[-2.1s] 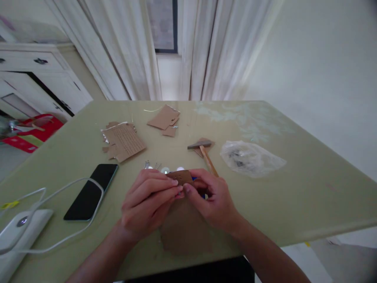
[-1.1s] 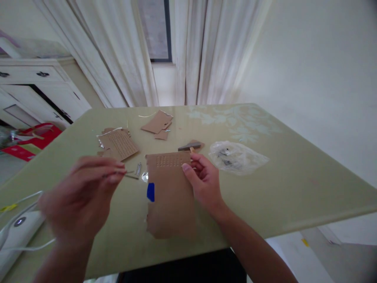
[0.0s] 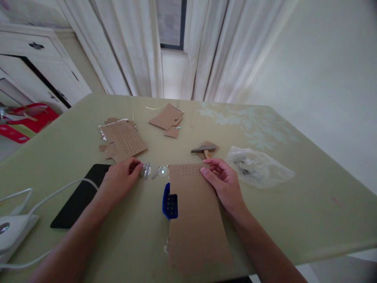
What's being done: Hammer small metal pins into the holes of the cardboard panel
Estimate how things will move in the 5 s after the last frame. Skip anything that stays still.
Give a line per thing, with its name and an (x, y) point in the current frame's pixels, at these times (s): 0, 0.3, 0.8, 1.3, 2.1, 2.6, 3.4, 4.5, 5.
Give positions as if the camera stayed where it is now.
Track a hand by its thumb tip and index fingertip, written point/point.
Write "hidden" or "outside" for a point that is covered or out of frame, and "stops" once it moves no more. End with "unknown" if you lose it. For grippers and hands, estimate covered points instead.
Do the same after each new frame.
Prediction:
perforated cardboard panel: (196, 216) (195, 217) (193, 222) (192, 223) (190, 224) (190, 227) stops
wooden-handled hammer: (207, 156) (207, 156) (207, 156) (207, 156) (207, 156) (207, 156) (207, 156) (217, 179) (218, 180)
small metal pin: hidden hidden hidden hidden hidden (156, 172) (157, 167) (170, 184) (171, 185)
left hand: (142, 165)/(140, 168) (144, 165)/(141, 166) (148, 165)/(147, 164) (172, 186)/(172, 178) (169, 180)/(167, 172) (155, 171)/(153, 173) (151, 169)/(156, 166) (168, 184)/(170, 186) (168, 185)/(171, 187)
right hand: (202, 168)/(204, 164) (200, 169)/(202, 165) (198, 171)/(201, 167) (195, 173)/(196, 170) (191, 182)/(193, 172) (190, 184)/(192, 174) (196, 177)/(195, 168) (205, 168)/(209, 162) (205, 168)/(209, 162)

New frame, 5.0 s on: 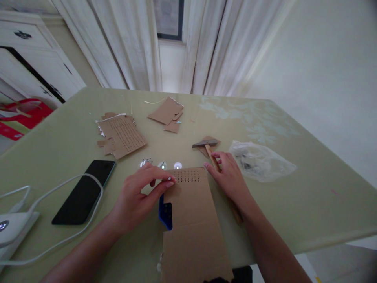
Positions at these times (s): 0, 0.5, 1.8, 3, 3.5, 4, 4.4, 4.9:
wooden-handled hammer: (220, 175) (220, 175) (254, 249) (229, 240) (238, 197) (235, 189) (232, 195) (220, 199)
small metal pin: hidden hidden hidden hidden hidden (142, 162) (143, 157) (170, 181)
left hand: (170, 180)/(173, 182) (170, 181)/(173, 183) (174, 182)/(178, 183) (182, 192)/(180, 174) (149, 160)/(151, 153) (141, 164)/(139, 168) (140, 160)/(140, 162) (166, 178)/(166, 179)
right hand: (207, 163)/(210, 157) (208, 164)/(211, 155) (218, 222)/(224, 233) (202, 211)/(204, 220) (221, 158)/(211, 157) (220, 154)/(211, 153) (214, 158)/(206, 157) (195, 171)/(194, 163)

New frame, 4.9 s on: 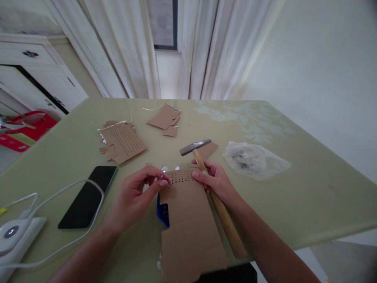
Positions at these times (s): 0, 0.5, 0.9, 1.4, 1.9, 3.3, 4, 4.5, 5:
perforated cardboard panel: (191, 222) (191, 223) (191, 223) (191, 223) (188, 230) (188, 225) (189, 223) (189, 220) (189, 220)
wooden-handled hammer: (216, 197) (215, 197) (215, 197) (216, 197) (240, 219) (238, 241) (233, 228) (224, 187) (222, 191)
left hand: (164, 179)/(165, 181) (167, 180)/(169, 182) (168, 181)/(170, 183) (168, 181)/(171, 183) (171, 183)/(174, 185) (176, 187)/(176, 180) (175, 186)/(174, 175) (140, 166)/(142, 167) (140, 170)/(138, 173)
right hand: (191, 172)/(192, 164) (192, 171)/(192, 164) (192, 172)/(192, 164) (194, 169)/(191, 164) (209, 182)/(215, 198) (199, 206)/(208, 225) (196, 195)/(205, 215) (207, 153)/(201, 152) (206, 157)/(199, 157)

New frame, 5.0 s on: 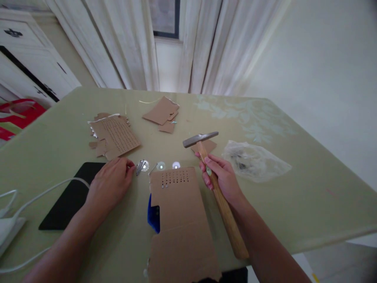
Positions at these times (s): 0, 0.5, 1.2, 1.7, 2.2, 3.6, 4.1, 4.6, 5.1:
perforated cardboard panel: (180, 225) (179, 229) (176, 230) (177, 230) (176, 230) (175, 237) stops
wooden-handled hammer: (219, 195) (211, 202) (208, 203) (209, 203) (208, 203) (240, 223) (244, 272) outside (254, 278)
blue plastic basket: (153, 215) (153, 215) (153, 215) (153, 215) (153, 215) (153, 215) (153, 215) (153, 215) (146, 226)
small metal pin: (135, 166) (149, 171) (162, 186) (162, 186) (163, 186) (160, 190) stops
left hand: (133, 167)/(131, 170) (145, 171)/(149, 169) (158, 182)/(163, 184) (158, 182)/(162, 184) (158, 183)/(164, 184) (164, 186)/(167, 187) (164, 184)/(169, 185) (166, 183)/(169, 184) (167, 188)/(169, 181)
right hand: (204, 157)/(196, 156) (192, 164)/(188, 163) (190, 166)/(185, 164) (190, 166)/(185, 164) (189, 167)/(185, 164) (206, 176)/(211, 192) (189, 224)/(198, 247) (195, 221)/(208, 249) (201, 214)/(212, 238)

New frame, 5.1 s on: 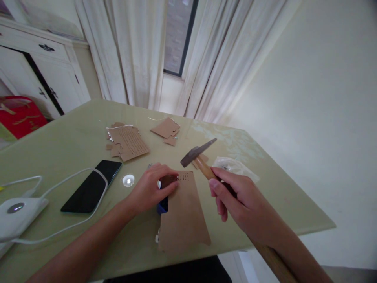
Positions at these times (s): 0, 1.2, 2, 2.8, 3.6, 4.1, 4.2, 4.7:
wooden-handled hammer: (233, 206) (217, 189) (215, 192) (207, 198) stops
blue plastic basket: (163, 205) (172, 187) stops
small metal pin: hidden hidden (146, 169) (146, 167) (170, 175) (173, 180) stops
left hand: (176, 182)/(177, 177) (144, 162)/(141, 164) (146, 168)/(140, 171) (144, 166)/(141, 169) (163, 174)/(169, 175) (168, 181)/(172, 178) stops
right hand: (208, 182)/(213, 197) (205, 160)/(202, 165) (201, 164)/(197, 170) (193, 169)/(189, 173) (190, 172)/(184, 175) stops

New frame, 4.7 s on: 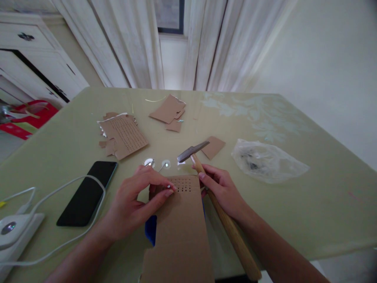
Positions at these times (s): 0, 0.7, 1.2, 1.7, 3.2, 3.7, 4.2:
perforated cardboard panel: (179, 234) (179, 244) (179, 244) (179, 244) (178, 243) (179, 236) (179, 236)
wooden-handled hammer: (221, 212) (223, 207) (285, 281) outside (241, 228) (235, 202) (226, 208)
small metal pin: hidden hidden hidden hidden hidden (146, 165) (156, 174)
left hand: (168, 190)/(172, 189) (172, 192)/(174, 196) (175, 192)/(176, 193) (175, 193)/(175, 194) (174, 196)/(173, 168) (142, 167)/(140, 168) (151, 173)/(155, 173)
right hand: (196, 174)/(191, 176) (201, 169)/(200, 175) (232, 239)/(236, 254) (215, 238)/(219, 247) (205, 188)/(207, 200) (214, 160)/(211, 166) (204, 168)/(204, 178)

